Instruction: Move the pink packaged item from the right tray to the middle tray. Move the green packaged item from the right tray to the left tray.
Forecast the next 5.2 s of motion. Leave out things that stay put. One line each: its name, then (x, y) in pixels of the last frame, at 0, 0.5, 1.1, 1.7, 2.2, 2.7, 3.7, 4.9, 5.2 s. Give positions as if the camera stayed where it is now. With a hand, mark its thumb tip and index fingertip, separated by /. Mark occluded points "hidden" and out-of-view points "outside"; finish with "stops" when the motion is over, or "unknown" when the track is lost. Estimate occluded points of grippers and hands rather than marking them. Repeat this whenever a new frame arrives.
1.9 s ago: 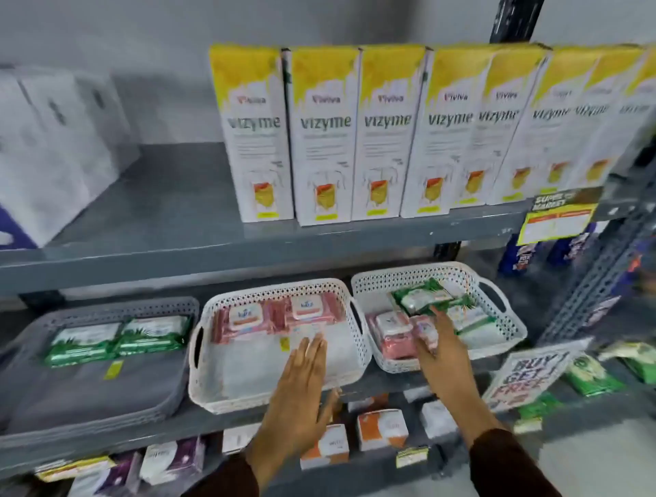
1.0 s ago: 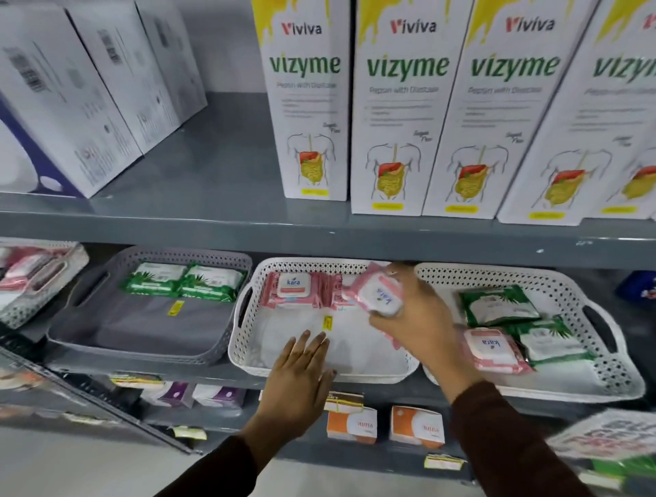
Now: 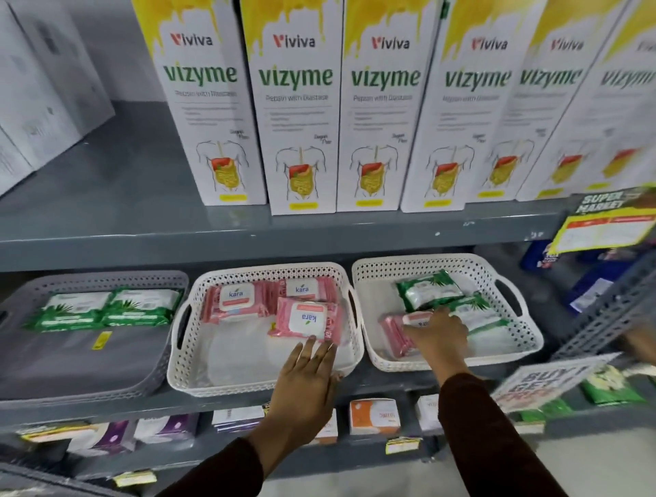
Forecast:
pink Kara wipes pack: (410, 330) (334, 292) (220, 326) (235, 327) stops
green and white wipes pack: (474, 315) (474, 315) (474, 315) (462, 313) (411, 331) (348, 278) (118, 325) (135, 331) (135, 331)
green and white wipes pack: (428, 290) (428, 290) (428, 290) (428, 290) (428, 290) (428, 290) (428, 290) (389, 324) (401, 304)
left hand: (338, 369)/(332, 347) (231, 374)/(225, 346) (225, 380)/(212, 347) (376, 383)/(371, 335) (372, 376)/(370, 339) (265, 377)/(256, 338) (132, 384)/(125, 342) (360, 382)/(350, 349) (273, 365)/(260, 325)
right hand: (399, 325)/(440, 316) (337, 308)/(356, 271) (253, 330)/(229, 318) (436, 321)/(456, 312) (414, 355)/(426, 334) (339, 301)/(369, 287) (148, 325)/(155, 313) (399, 338)/(398, 307) (384, 309)/(414, 291)

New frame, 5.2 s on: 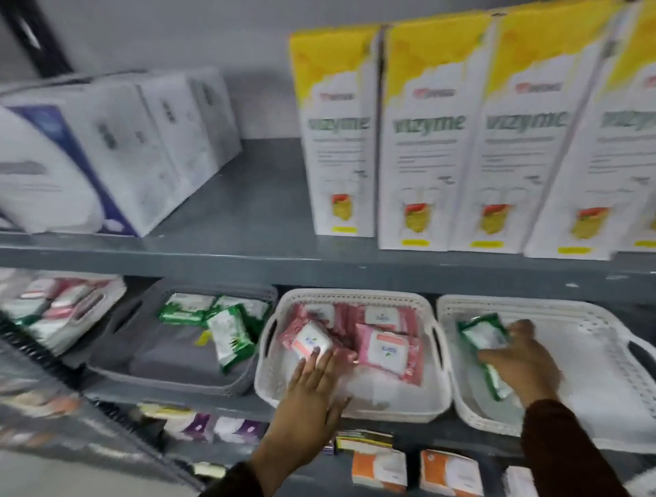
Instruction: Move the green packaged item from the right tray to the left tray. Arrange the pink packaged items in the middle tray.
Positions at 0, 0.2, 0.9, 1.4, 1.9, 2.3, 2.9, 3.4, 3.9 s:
pink Kara wipes pack: (388, 353) (388, 353) (388, 353) (388, 354) (383, 373) (382, 375) (375, 364) (372, 365) (369, 357)
pink Kara wipes pack: (315, 342) (315, 342) (315, 342) (315, 342) (315, 342) (315, 342) (314, 357) (316, 373) (319, 354)
green and white wipes pack: (490, 350) (420, 317) (169, 325) (176, 332) stops
left hand: (348, 394)/(337, 349) (260, 372)/(245, 337) (137, 380)/(137, 351) (252, 379)/(260, 348) (329, 406)/(346, 393) (330, 415)/(341, 383) (305, 368)/(323, 329) (294, 377)/(318, 341) (319, 366)/(319, 340)
right hand: (470, 353)/(508, 337) (401, 301)/(424, 308) (167, 335)/(179, 324) (329, 338)/(331, 323) (363, 356)/(378, 349) (370, 360)/(380, 348) (356, 361)/(387, 346) (365, 374)/(377, 348) (361, 361)/(373, 340)

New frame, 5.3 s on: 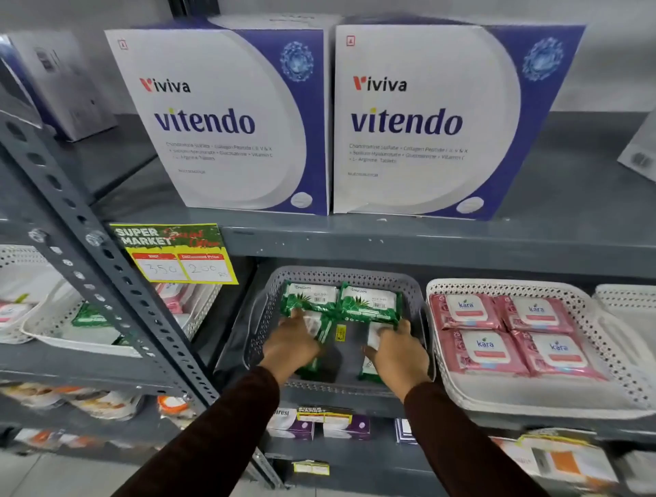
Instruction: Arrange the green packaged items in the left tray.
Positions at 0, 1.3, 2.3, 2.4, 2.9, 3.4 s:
green and white wipes pack: (379, 350) (371, 343) stops
left hand: (315, 352)/(300, 310) (314, 348)/(323, 312) (324, 302)/(320, 280) (322, 304)/(320, 282) (354, 299)/(349, 273) (492, 330)/(477, 301)
right hand: (370, 348)/(379, 339) (370, 359)/(366, 320) (349, 306)/(356, 285) (348, 308)/(354, 286) (381, 299)/(384, 274) (538, 329)/(534, 302)

